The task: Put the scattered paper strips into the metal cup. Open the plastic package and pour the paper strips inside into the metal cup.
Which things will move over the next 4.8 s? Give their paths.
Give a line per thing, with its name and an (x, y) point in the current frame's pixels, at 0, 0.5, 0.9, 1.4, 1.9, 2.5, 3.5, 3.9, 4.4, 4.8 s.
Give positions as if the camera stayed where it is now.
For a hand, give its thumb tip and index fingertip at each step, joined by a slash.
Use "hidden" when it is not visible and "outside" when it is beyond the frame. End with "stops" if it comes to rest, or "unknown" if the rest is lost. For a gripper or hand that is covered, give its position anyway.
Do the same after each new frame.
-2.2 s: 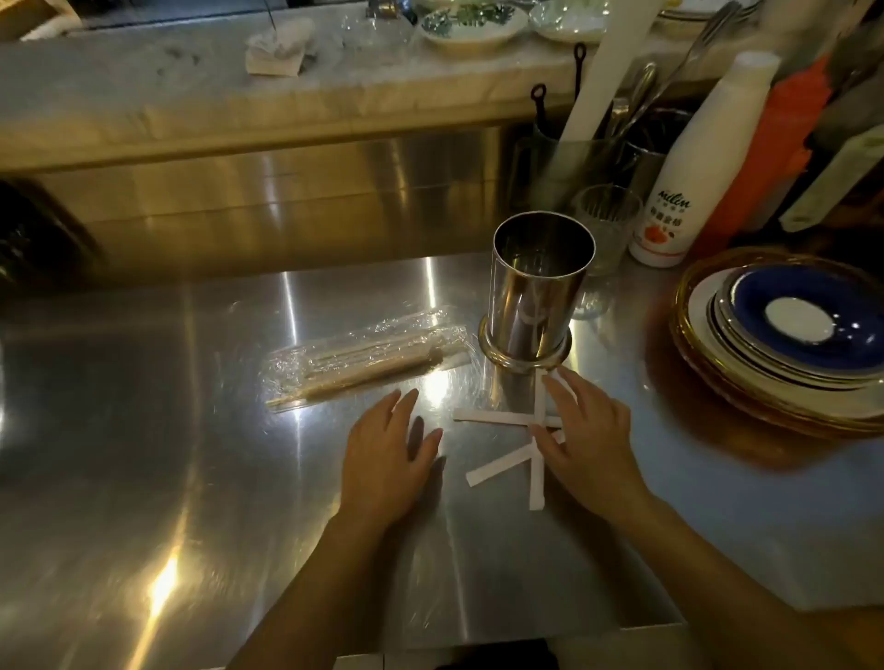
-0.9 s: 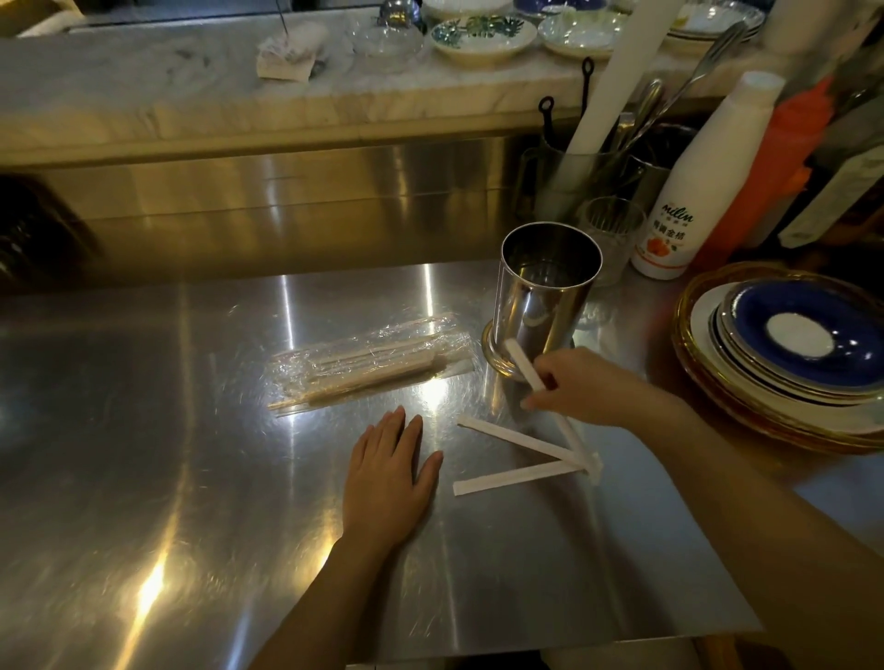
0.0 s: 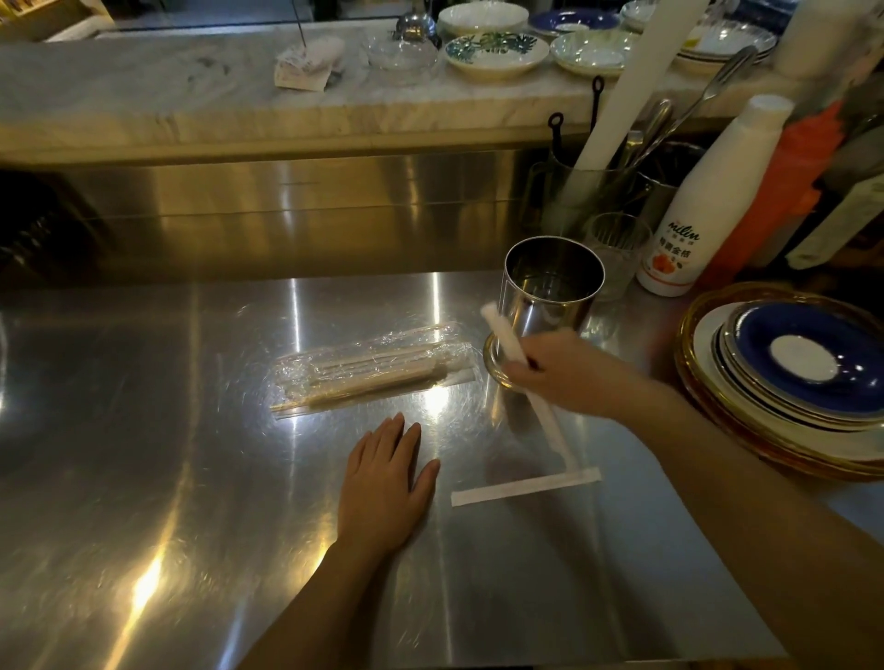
white paper strip: (532, 387) (585, 216) (546, 245) hidden hidden hidden hidden hidden hidden hidden
white paper strip: (529, 383) (581, 221) (550, 251) hidden hidden hidden hidden hidden hidden hidden
white paper strip: (526, 486) (526, 486) (526, 486) (526, 486) (500, 493) (520, 259) hidden hidden hidden hidden
clear plastic wrap package: (372, 369) (372, 369) (372, 369) (372, 369) (372, 369) (372, 369) (372, 369) (370, 362) (387, 372) (385, 400)
bundle of white paper strips: (372, 384) (372, 384) (372, 384) (372, 384) (372, 384) (372, 384) (372, 384) (387, 378) (393, 385) (388, 415)
left hand: (435, 456)/(416, 418) (435, 458)/(417, 422) (434, 457)/(417, 419) (435, 455)/(417, 418) (434, 456)/(416, 423) (435, 457)/(417, 421) (435, 458)/(420, 423) (390, 383)/(385, 364) (372, 386)/(371, 346) (365, 425)/(371, 397)
right hand: (499, 363)/(518, 384) (571, 198)/(572, 201) (537, 273)/(554, 267) (505, 277)/(506, 273) (505, 491)/(499, 470) (511, 279)/(511, 285) (498, 230)/(501, 225) (420, 325)/(418, 322) (404, 365)/(406, 360) (395, 376)/(393, 348)

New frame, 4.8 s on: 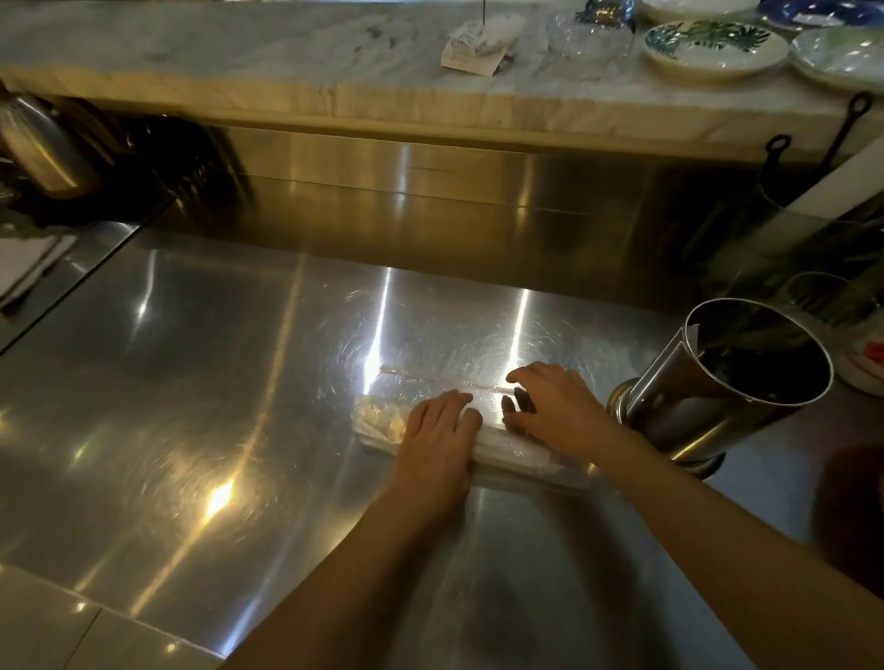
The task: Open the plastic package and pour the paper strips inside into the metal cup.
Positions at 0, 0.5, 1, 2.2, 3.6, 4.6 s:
clear plastic wrap package: (481, 426) (468, 437) (479, 449) (465, 418) (452, 384) (427, 367)
bundle of white paper strips: (481, 443) (477, 466) (489, 482) (485, 538) (448, 508) (448, 508)
left hand: (460, 454)/(471, 426) (490, 488)/(486, 436) (487, 493)/(481, 455) (496, 537)/(486, 517) (448, 305)/(427, 296) (582, 259)/(588, 268)
right hand: (501, 407)/(503, 375) (490, 421)/(503, 423) (475, 432)/(495, 408) (509, 363)/(515, 374) (541, 339)/(599, 234) (534, 369)/(532, 369)

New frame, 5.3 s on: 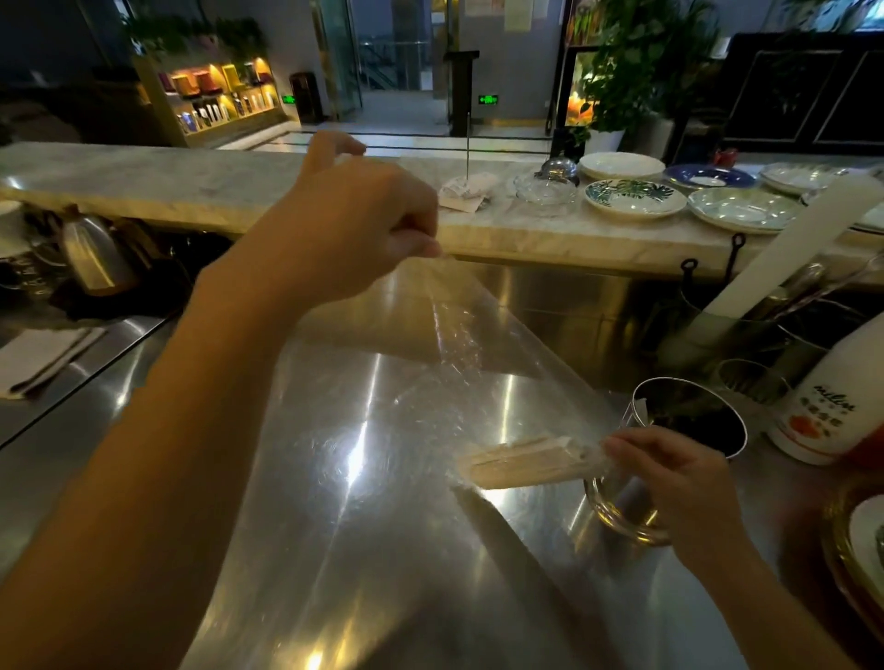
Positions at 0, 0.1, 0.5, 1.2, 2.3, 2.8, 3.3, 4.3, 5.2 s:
clear plastic wrap package: (435, 407) (440, 415) (447, 452) (463, 443) (526, 437) (578, 451) (613, 456) outside outside
bundle of white paper strips: (533, 463) (555, 469) (593, 490) (594, 477) (546, 488) (596, 514) (606, 510) outside outside
left hand: (441, 240)/(434, 240) (419, 252)/(411, 246) (387, 337)/(375, 342) (476, 363)/(468, 336) (480, 334)/(478, 332) (544, 368)/(552, 348) (613, 359)/(592, 363) outside outside
right hand: (602, 445)/(604, 438) (623, 422)/(623, 416) (631, 408)/(635, 411) (652, 399)/(646, 393) (733, 368)/(734, 367) (772, 418)/(772, 416) (725, 521)/(723, 506) outside outside

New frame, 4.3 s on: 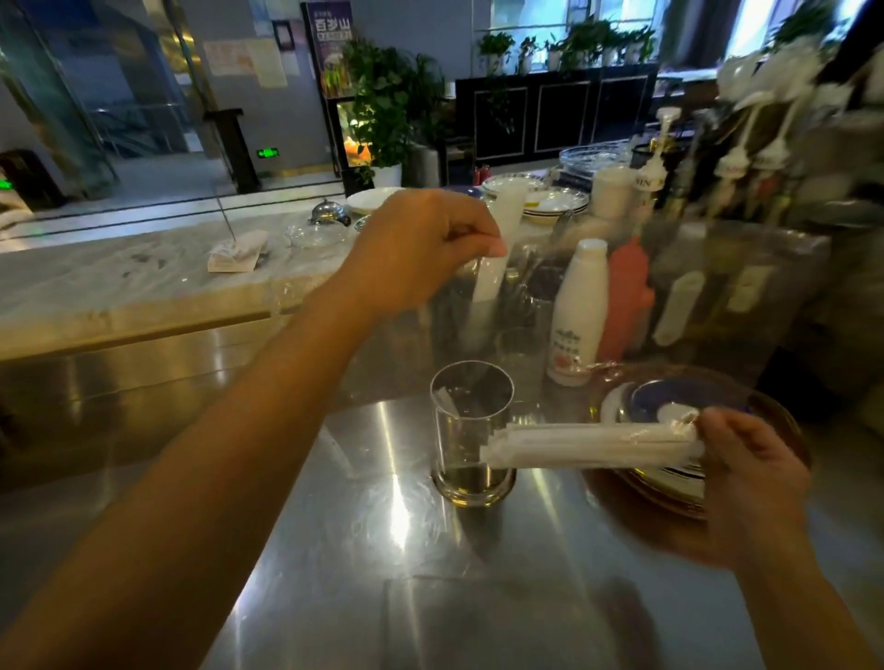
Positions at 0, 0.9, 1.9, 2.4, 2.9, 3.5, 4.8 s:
clear plastic wrap package: (566, 345) (693, 248) (658, 250) (580, 239) (527, 238) (506, 245) (465, 284)
bundle of white paper strips: (594, 445) (755, 365) (747, 344) (699, 314) (627, 312) (598, 316) (537, 332)
left hand: (503, 242)/(504, 234) (634, 112)/(626, 115) (553, 146)/(561, 148) (476, 157)/(477, 169) (416, 189)/(421, 200) (401, 206)/(408, 218) (374, 316)/(374, 293)
right hand: (700, 416)/(700, 414) outside (868, 293)/(881, 295) (799, 238)/(808, 235) (723, 210)/(730, 203) (693, 210)/(699, 207) (608, 242)/(602, 255)

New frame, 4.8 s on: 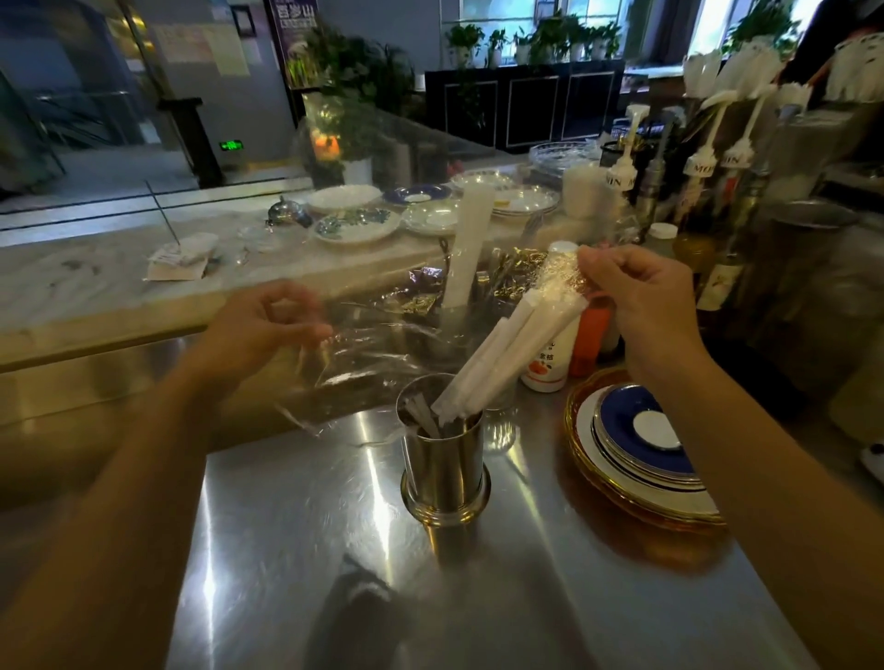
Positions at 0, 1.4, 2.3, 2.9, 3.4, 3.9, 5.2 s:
clear plastic wrap package: (428, 297) (431, 276) (411, 267) (403, 285) (365, 272) (309, 282) (242, 329)
bundle of white paper strips: (506, 355) (487, 379) (459, 395) (451, 405) (446, 411) stops
left hand: (329, 334)/(329, 307) (301, 369)/(295, 347) (288, 383)/(277, 367) (272, 344)/(278, 344) (252, 344)/(254, 349) (218, 352)/(221, 350) (82, 379)/(91, 392)
right hand: (580, 251)/(574, 265) (585, 271)/(575, 280) (558, 222)/(555, 225) (547, 312)/(540, 308) (516, 253)/(508, 251) (468, 253)/(469, 242) (426, 242)/(424, 258)

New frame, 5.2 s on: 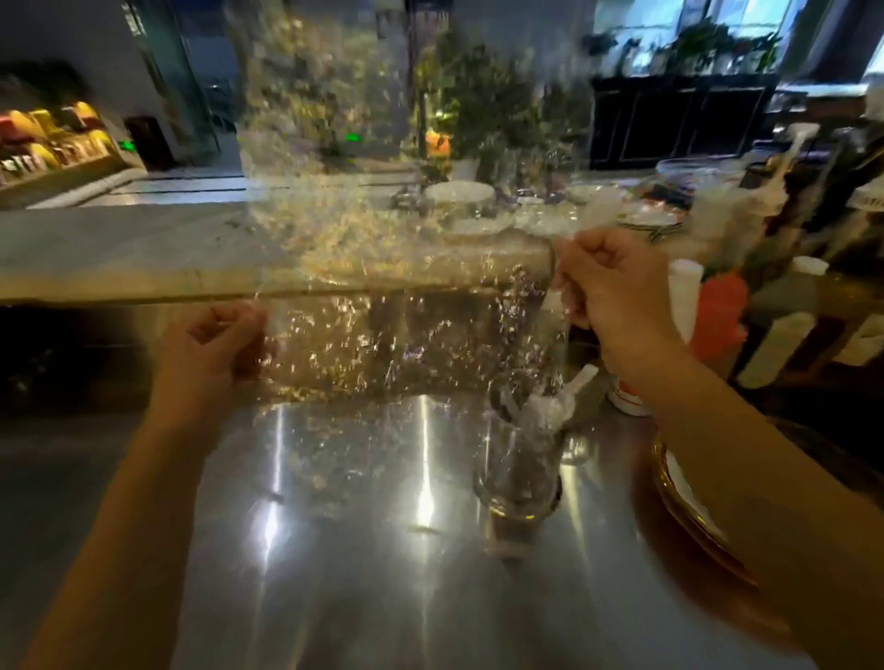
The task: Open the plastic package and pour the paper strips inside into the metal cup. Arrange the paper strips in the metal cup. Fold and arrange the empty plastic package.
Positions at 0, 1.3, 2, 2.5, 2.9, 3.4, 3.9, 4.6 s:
clear plastic wrap package: (410, 283) (353, 592) (347, 499) stops
left hand: (258, 310)/(264, 321) (284, 554)/(270, 541) (551, 401)/(540, 383) (523, 384)/(522, 389) (519, 390)/(516, 375) (536, 405)/(539, 401) (488, 396)/(488, 381) (268, 569)/(257, 556)
right hand: (560, 237)/(557, 251) (441, 502)/(450, 493) (599, 364)/(608, 344) (548, 397)/(539, 397) (534, 410)/(531, 393) (531, 404)/(520, 401) (516, 382)/(512, 373) (441, 547)/(465, 535)

